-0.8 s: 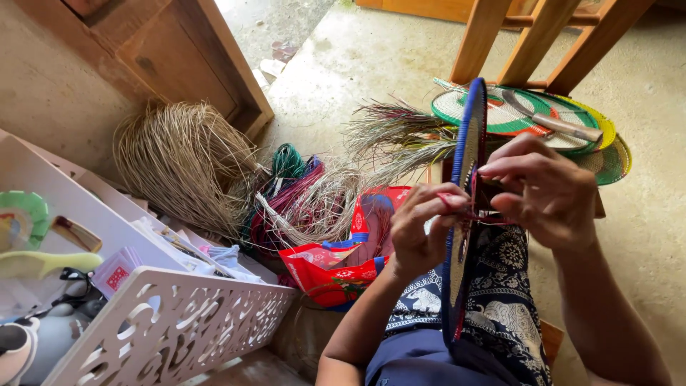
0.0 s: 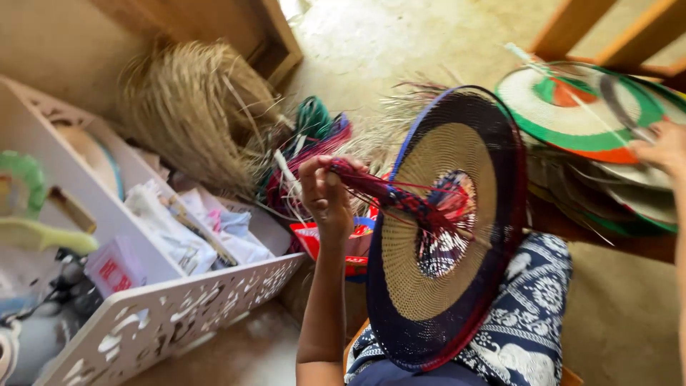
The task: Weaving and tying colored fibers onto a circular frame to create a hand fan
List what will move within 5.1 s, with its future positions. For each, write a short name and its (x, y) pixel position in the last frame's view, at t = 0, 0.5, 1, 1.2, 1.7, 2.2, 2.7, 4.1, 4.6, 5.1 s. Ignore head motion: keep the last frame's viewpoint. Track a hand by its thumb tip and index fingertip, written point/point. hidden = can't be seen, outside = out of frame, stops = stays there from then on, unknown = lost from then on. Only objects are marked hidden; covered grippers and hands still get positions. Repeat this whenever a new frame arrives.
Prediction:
round blue, cream and red woven fan: (446, 225) (434, 226) (440, 251) (445, 261) (426, 282) (432, 281) (439, 267) (422, 274) (429, 236) (312, 213)
curved machete with wooden handle: (632, 124) (644, 133) (670, 153) (572, 163) (509, 180) (482, 220) outside (439, 251) (510, 228) (645, 186)
left hand: (339, 178)/(329, 160) (317, 184)/(319, 182) (376, 191)/(390, 197) (404, 192)/(419, 188) (410, 205)/(425, 208) (412, 199)/(428, 208) (398, 172)/(418, 178) (368, 180)/(373, 180) (340, 163)/(341, 163) (116, 188)/(142, 165)

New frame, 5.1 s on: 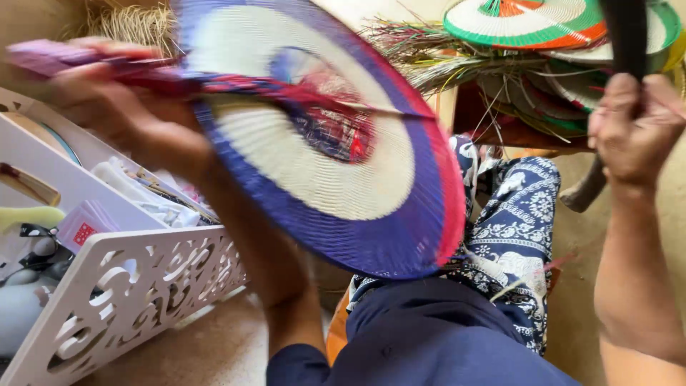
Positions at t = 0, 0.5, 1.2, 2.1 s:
round blue, cream and red woven fan: (319, 118) (232, 125) (155, 131) (567, 86)
curved machete with wooden handle: (629, 59) (438, 112) (567, 75) (626, 92)
right hand: (615, 80)/(615, 104) (435, 137)/(458, 133) (551, 94)/(553, 82) (627, 89)/(631, 94)

